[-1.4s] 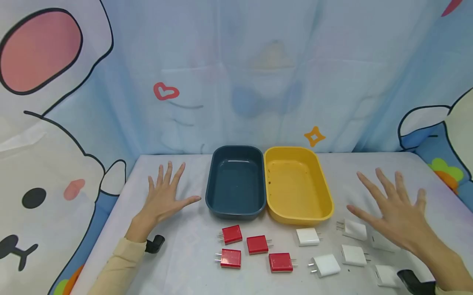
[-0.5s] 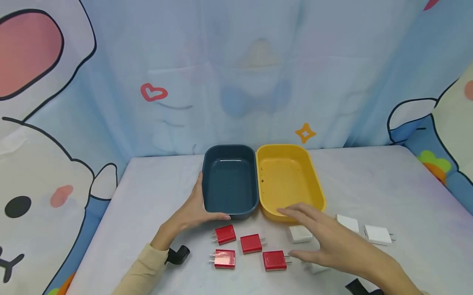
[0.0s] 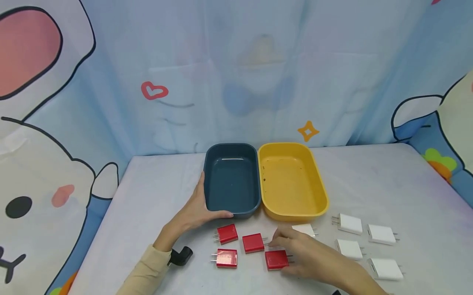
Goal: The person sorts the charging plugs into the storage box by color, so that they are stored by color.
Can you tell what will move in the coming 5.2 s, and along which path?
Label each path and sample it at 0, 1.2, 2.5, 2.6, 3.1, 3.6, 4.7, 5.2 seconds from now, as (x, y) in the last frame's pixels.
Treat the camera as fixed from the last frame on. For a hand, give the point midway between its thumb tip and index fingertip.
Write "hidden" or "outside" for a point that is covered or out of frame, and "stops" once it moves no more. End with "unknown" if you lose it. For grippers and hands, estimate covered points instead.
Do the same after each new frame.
red charging plug: (276, 260) (280, 262) (244, 182) (242, 186) (240, 195) (240, 197) stops
right hand: (286, 260) (285, 263) (255, 185) (253, 187) (251, 194) (252, 197) (255, 196) (260, 227)

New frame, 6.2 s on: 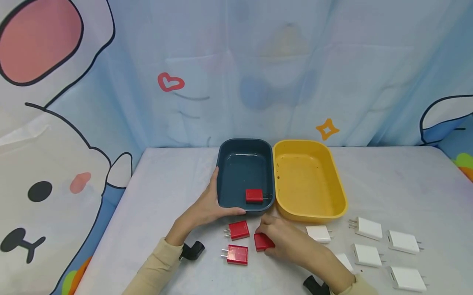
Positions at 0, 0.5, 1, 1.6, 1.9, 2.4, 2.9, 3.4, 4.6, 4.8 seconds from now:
red charging plug: (264, 241) (264, 242) (267, 220) (252, 173) (250, 174) (251, 177) (252, 181) stops
right hand: (273, 244) (273, 245) (274, 221) (262, 175) (261, 175) (263, 178) (264, 182) (263, 183) (243, 219) (245, 235)

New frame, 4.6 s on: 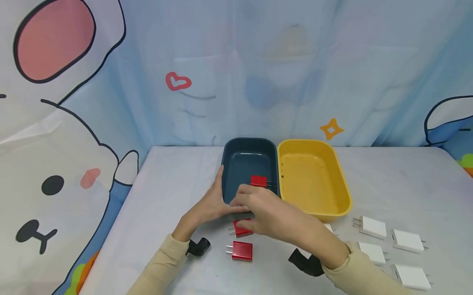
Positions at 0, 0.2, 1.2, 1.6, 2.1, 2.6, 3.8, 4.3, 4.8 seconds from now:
red charging plug: (242, 251) (242, 251) (240, 250) (240, 250) (254, 254) (266, 190) (236, 188) (236, 190) (236, 193)
right hand: (248, 216) (250, 231) (252, 252) (254, 251) (263, 255) (273, 193) (247, 188) (246, 191) (250, 186)

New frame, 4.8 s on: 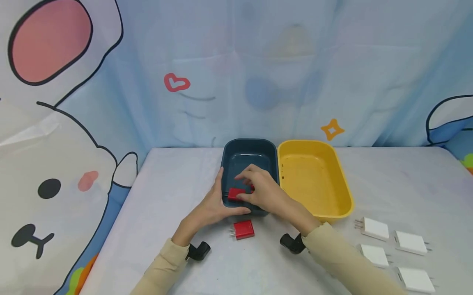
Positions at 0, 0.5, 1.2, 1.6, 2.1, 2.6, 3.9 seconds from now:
red charging plug: (244, 229) (244, 229) (240, 231) (240, 242) (242, 245) (250, 239) (242, 173)
right hand: (250, 187) (256, 228) (254, 231) (254, 240) (254, 244) (257, 240) (252, 174)

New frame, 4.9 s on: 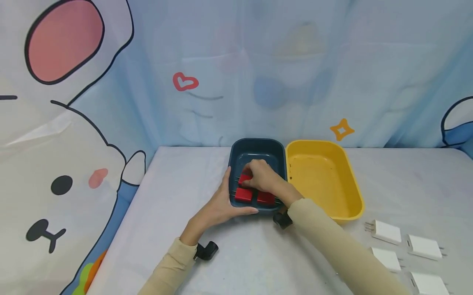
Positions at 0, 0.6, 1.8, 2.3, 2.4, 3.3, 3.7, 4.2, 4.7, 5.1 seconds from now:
white charging plug: hidden (352, 270) (352, 271) (355, 276) (354, 277) (331, 197) (311, 195) (306, 197) stops
right hand: (255, 176) (289, 195) (351, 271) (355, 276) (354, 277) (332, 198) (313, 195) (309, 198) stops

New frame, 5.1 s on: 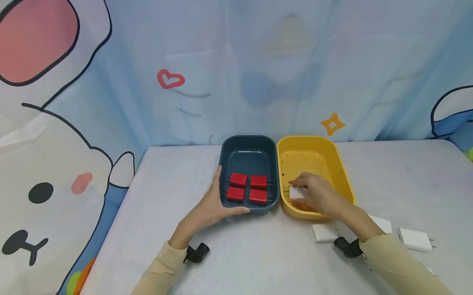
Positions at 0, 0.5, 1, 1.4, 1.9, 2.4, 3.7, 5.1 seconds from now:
white charging plug: (324, 233) (324, 233) (324, 233) (321, 234) (322, 241) (328, 246) (322, 195) (322, 195)
right hand: (301, 192) (326, 198) (333, 238) (331, 237) (332, 240) (332, 247) (327, 195) (343, 197)

